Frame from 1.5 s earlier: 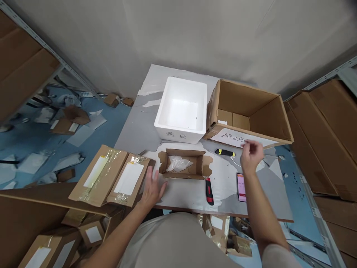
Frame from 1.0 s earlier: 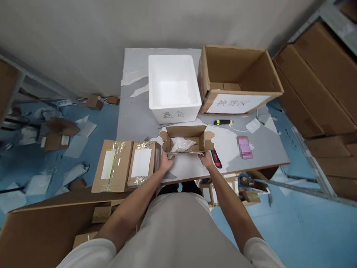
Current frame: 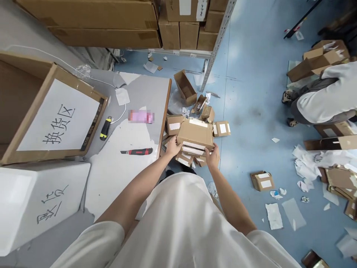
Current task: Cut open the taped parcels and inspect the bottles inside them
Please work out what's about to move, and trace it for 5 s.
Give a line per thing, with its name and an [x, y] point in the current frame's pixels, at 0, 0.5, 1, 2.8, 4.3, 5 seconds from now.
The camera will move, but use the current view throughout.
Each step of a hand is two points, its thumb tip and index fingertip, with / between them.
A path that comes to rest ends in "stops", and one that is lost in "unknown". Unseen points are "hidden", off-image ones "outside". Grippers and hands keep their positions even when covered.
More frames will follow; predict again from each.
open cardboard box with plastic wrap: [196, 136] [199, 134] [189, 140] stops
small taped parcel with white labels: [88, 266] [88, 266] [88, 266] [109, 191] [113, 198] [115, 194]
left hand: [182, 145]/[180, 136] [184, 148]/[181, 133] [150, 172]/[145, 166] [115, 217]/[107, 213] [106, 227]/[111, 219] [119, 221]/[114, 215]

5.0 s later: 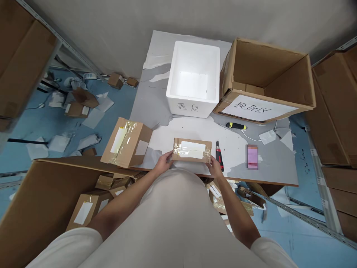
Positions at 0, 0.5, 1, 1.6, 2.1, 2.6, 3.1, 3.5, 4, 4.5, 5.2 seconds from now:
small taped parcel with white labels: [192, 150] [190, 152] [190, 152] [191, 143] stops
red and black utility knife: [219, 156] [219, 156] [219, 156] [219, 156] [218, 152] [193, 140] [188, 142] [188, 142] [212, 148] [224, 154] [223, 152]
left hand: [175, 160]/[175, 151] [173, 149]/[175, 146] [175, 163]/[175, 155] [177, 146]/[175, 142] [176, 146]/[173, 141] [177, 155]/[186, 150] [177, 154]/[185, 150] [176, 154]/[184, 150] [177, 154]/[184, 151] [176, 154]/[184, 150] [187, 157]/[188, 141]
right hand: [206, 162]/[205, 155] [208, 152]/[205, 154] [204, 167]/[202, 158] [210, 147]/[206, 148] [216, 161]/[220, 155] [203, 148]/[196, 139] [200, 147]/[185, 141] [198, 146]/[184, 142] [222, 151]/[206, 147] [236, 159]/[218, 151] [228, 162]/[227, 152]

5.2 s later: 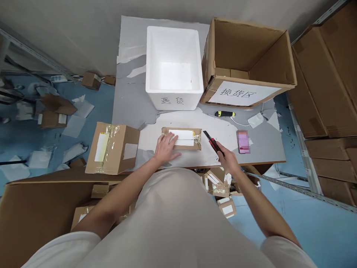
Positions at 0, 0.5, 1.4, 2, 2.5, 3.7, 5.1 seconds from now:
red and black utility knife: [213, 143] [207, 144] [201, 146] [213, 161] [194, 138] [205, 133] [202, 147]
left hand: [179, 154]/[177, 137] [181, 150]/[179, 129] [181, 149]/[180, 129] [182, 150]/[179, 129] [169, 152]/[169, 141] [170, 150]/[159, 138] [180, 152]/[175, 132]
right hand: [220, 152]/[218, 142] [211, 154]/[209, 143] [208, 161]/[205, 148] [218, 170]/[217, 158] [187, 145]/[188, 142] [205, 140]/[206, 134] [211, 159]/[205, 145]

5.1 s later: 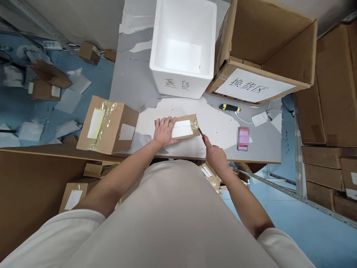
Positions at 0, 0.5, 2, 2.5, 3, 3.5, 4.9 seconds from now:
red and black utility knife: [203, 137] [207, 131] [204, 131] [204, 137] [204, 144] [207, 129] [185, 129]
left hand: [179, 140]/[177, 118] [179, 140]/[177, 118] [164, 141]/[162, 135] [162, 138]/[163, 133] [164, 144]/[165, 139] [172, 137]/[172, 128] [172, 137]/[178, 134]
right hand: [210, 150]/[207, 136] [212, 142]/[210, 129] [204, 134]/[202, 133] unknown

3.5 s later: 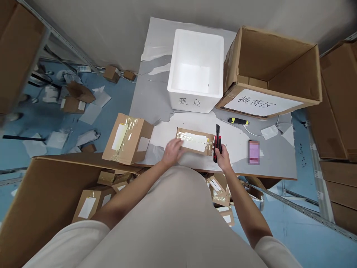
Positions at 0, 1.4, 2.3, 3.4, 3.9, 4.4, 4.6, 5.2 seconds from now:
red and black utility knife: [218, 143] [196, 143] [226, 155] [223, 157] [223, 162] [207, 141] [210, 147] [218, 136]
left hand: [184, 150]/[184, 142] [184, 150]/[189, 147] [190, 155]/[193, 138] [194, 151]/[194, 130] [194, 152]/[194, 129] [184, 156]/[181, 142] [186, 147]/[180, 132] [179, 143]/[170, 142]
right hand: [217, 148]/[217, 143] [209, 148]/[199, 141] [230, 162]/[231, 151] [227, 164]/[225, 152] [228, 170]/[227, 159] [205, 143]/[204, 140] [209, 150]/[209, 148] [218, 137]/[217, 136]

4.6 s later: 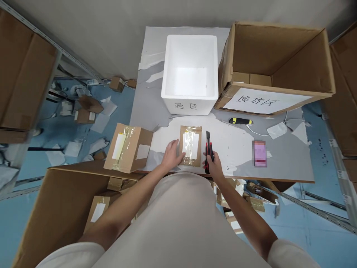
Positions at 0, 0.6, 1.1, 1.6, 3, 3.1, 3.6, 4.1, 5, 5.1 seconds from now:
red and black utility knife: [209, 151] [222, 136] [219, 148] [218, 159] [206, 157] [206, 160] [229, 159] [220, 151] [204, 160] [204, 160]
left hand: [185, 153]/[178, 138] [177, 148]/[169, 148] [190, 156]/[189, 133] [190, 156]/[189, 133] [191, 157]/[189, 134] [191, 157]/[189, 134] [191, 157]/[190, 135] [186, 163]/[188, 151] stops
right hand: [208, 155]/[208, 152] [216, 141]/[217, 139] [217, 163]/[218, 152] [220, 175]/[217, 163] [216, 173]/[215, 159] [217, 175]/[215, 160] [230, 166]/[240, 155] [217, 151]/[224, 141] [195, 127]/[195, 127] [195, 125]/[195, 121]

